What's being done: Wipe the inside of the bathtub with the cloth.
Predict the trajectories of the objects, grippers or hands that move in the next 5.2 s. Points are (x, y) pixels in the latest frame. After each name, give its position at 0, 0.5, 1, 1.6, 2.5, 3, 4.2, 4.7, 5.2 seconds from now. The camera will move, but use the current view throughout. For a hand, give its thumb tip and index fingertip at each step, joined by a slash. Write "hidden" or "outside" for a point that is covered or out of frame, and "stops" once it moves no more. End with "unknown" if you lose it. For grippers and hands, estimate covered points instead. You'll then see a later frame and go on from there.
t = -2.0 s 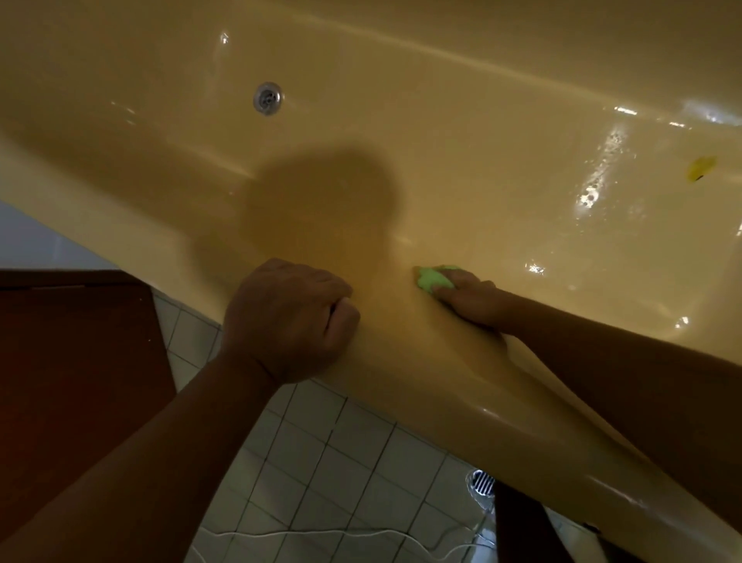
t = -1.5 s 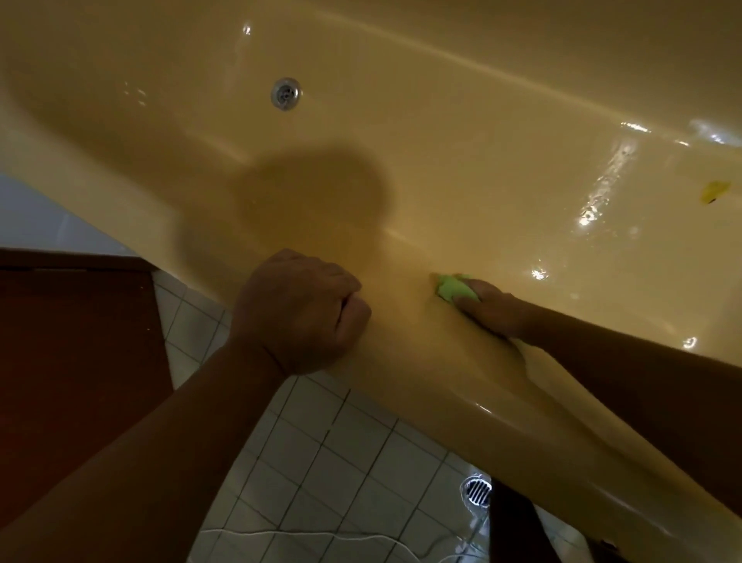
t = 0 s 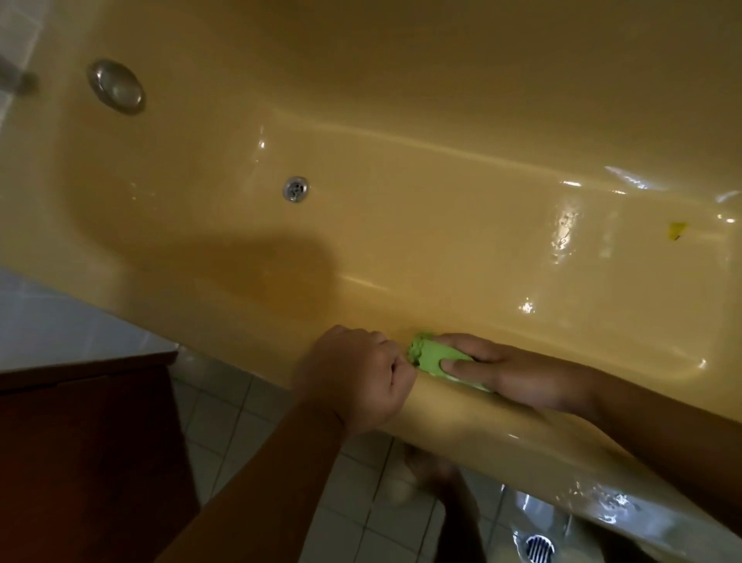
green cleaning cloth: (442, 359) (433, 335) (463, 334) (456, 334) (387, 347) (373, 315) (390, 303) (375, 320) (302, 313)
left hand: (395, 360)/(381, 376) (389, 357)/(374, 370) (389, 350)/(375, 365) (373, 338)/(358, 357) (343, 316)/(327, 336) (324, 312)/(310, 333) (279, 293)/(273, 316) (267, 286)/(260, 311) (249, 279)/(243, 306)
right hand: (448, 365)/(431, 344) (429, 335)/(424, 324) (460, 342)/(456, 328) (451, 340)/(448, 326) (393, 358)/(373, 332) (370, 316)/(367, 305) (379, 307)/(389, 299) (376, 323)/(366, 308) (312, 324)/(296, 295)

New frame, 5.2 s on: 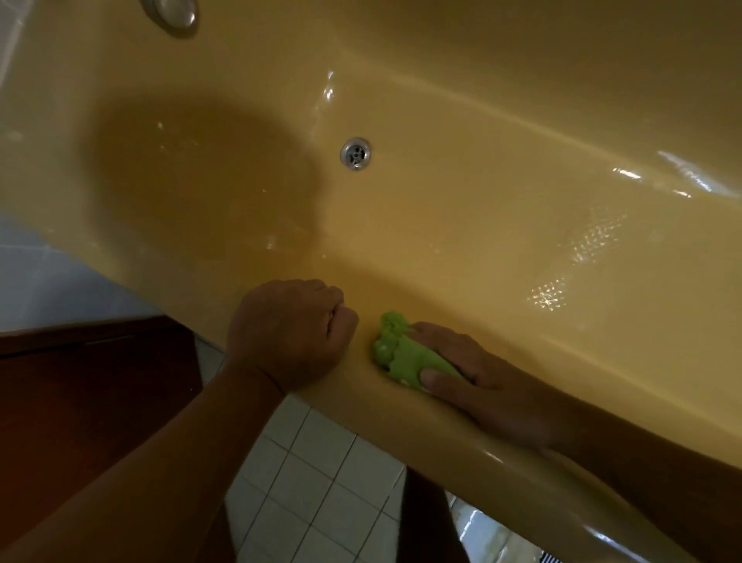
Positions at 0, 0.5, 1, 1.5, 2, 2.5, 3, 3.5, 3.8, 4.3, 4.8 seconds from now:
green cleaning cloth: (409, 356) (385, 295) (413, 293) (374, 285) (335, 285) (287, 279) (281, 246) (318, 258) (287, 278) (233, 245) (287, 238)
left hand: (339, 296)/(322, 322) (301, 282)/(286, 303) (308, 306)/(292, 304) (279, 297)/(261, 289) (260, 288)/(245, 276) (233, 262)/(235, 252) (222, 252)/(220, 254) (212, 244)/(209, 257) (210, 237)/(203, 256) (197, 230)/(195, 238) (180, 212)/(186, 221)
right hand: (421, 372)/(402, 330) (385, 301)/(381, 284) (409, 301)/(412, 288) (366, 291)/(369, 277) (335, 288)/(330, 272) (291, 283)/(284, 260) (284, 249)/(283, 236) (309, 259)/(315, 250) (295, 290)/(278, 270) (239, 241)/(235, 231) (283, 233)/(294, 232)

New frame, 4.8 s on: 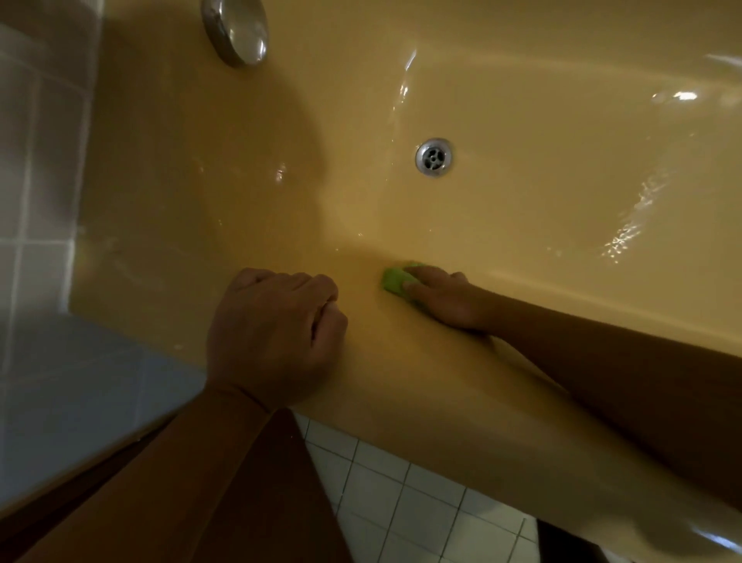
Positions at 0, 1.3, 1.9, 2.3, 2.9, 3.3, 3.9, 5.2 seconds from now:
green cleaning cloth: (401, 280) (355, 288) (377, 253) (343, 279) (301, 265) (302, 219) (297, 176) (253, 115)
left hand: (325, 297)/(322, 301) (266, 249)/(269, 265) (244, 236)/(246, 249) (229, 221)/(239, 227) (213, 204)/(234, 195) (201, 183)/(209, 129) (204, 177)/(189, 93) (200, 37)/outside
right hand: (403, 277)/(402, 268) (361, 290)/(348, 277) (364, 254)/(374, 246) (345, 285)/(335, 266) (308, 279)/(298, 244) (294, 225)/(305, 201) (287, 167)/(308, 157) (235, 136)/(262, 99)

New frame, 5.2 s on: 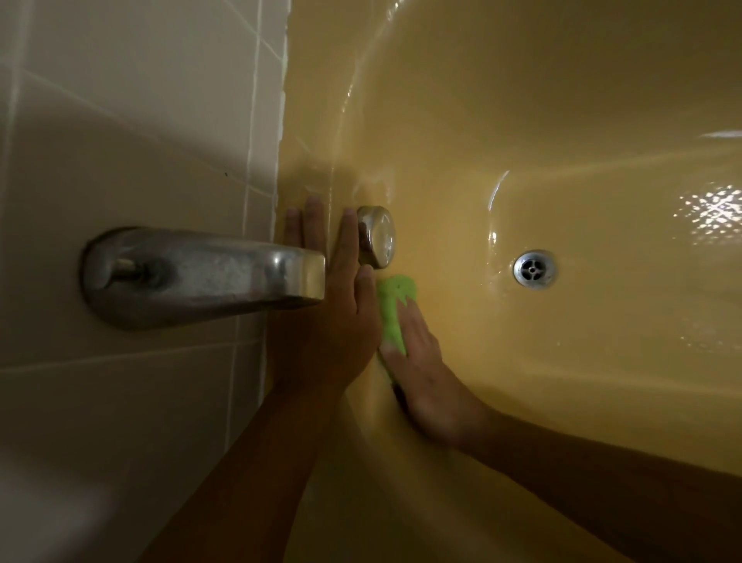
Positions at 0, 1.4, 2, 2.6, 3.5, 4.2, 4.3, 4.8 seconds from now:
green cleaning cloth: (395, 309) (408, 184) (430, 182) (455, 179) outside hidden hidden hidden
left hand: (354, 265)/(340, 212) (376, 208)/(350, 151) (378, 186)/(350, 117) (375, 171)/(350, 116) outside/(687, 60) unknown
right hand: (385, 335)/(398, 290) (408, 178)/(419, 161) (419, 175)/(443, 165) (444, 160)/(468, 166) outside unknown

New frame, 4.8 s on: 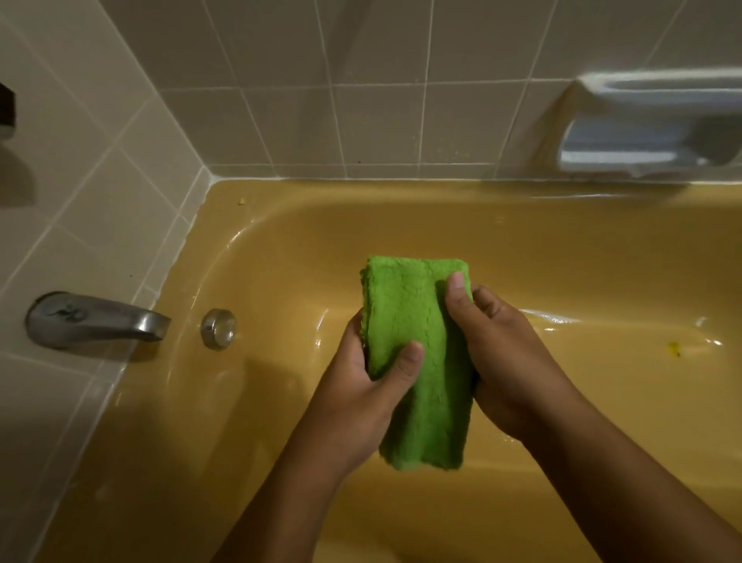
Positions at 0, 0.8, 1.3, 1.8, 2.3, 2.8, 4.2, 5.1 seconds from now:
green cleaning cloth: (420, 360) (390, 363) (365, 373) (346, 370) (315, 315) (304, 253) (345, 268) (374, 285)
left hand: (424, 339)/(402, 306) (384, 368)/(361, 341) (341, 355)/(339, 333) (308, 365)/(269, 333) (281, 292)/(271, 279) (293, 245)/(280, 245) (340, 261)/(323, 277) (372, 282)/(349, 289)
right hand: (451, 277)/(425, 289) (403, 365)/(402, 342) (390, 325)/(388, 292) (356, 363)/(368, 279) (336, 336)/(312, 263) (344, 222)/(323, 196) (356, 199)/(330, 187) (379, 202)/(354, 188)

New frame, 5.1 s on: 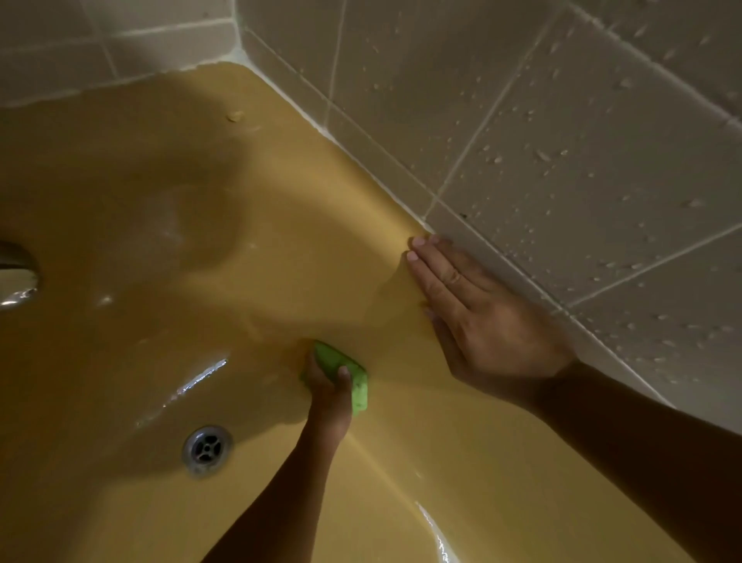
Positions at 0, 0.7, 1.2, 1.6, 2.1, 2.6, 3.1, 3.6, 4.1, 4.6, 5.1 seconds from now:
green cleaning cloth: (343, 371) (364, 358) (321, 350) (384, 299) (394, 368) (395, 399) (476, 374) (392, 432) (523, 424) (450, 437) (488, 448)
left hand: (343, 366)/(310, 347) (372, 349)/(332, 323) (319, 340)/(292, 334) (398, 301)/(350, 264) (401, 365)/(361, 333) (388, 393)/(359, 369) (480, 378)/(433, 330) (397, 438)/(367, 412) (527, 423)/(491, 378) (461, 439)/(414, 396) (486, 440)/(445, 407)
right hand: (440, 300)/(422, 248) (443, 300)/(423, 247) (439, 302)/(421, 248) (450, 307)/(420, 253) (490, 350)/(467, 291) (490, 345)/(467, 290) (544, 404)/(526, 349) (539, 399)/(524, 346) (599, 457)/(581, 404) (588, 451)/(578, 396) (586, 447)/(570, 391)

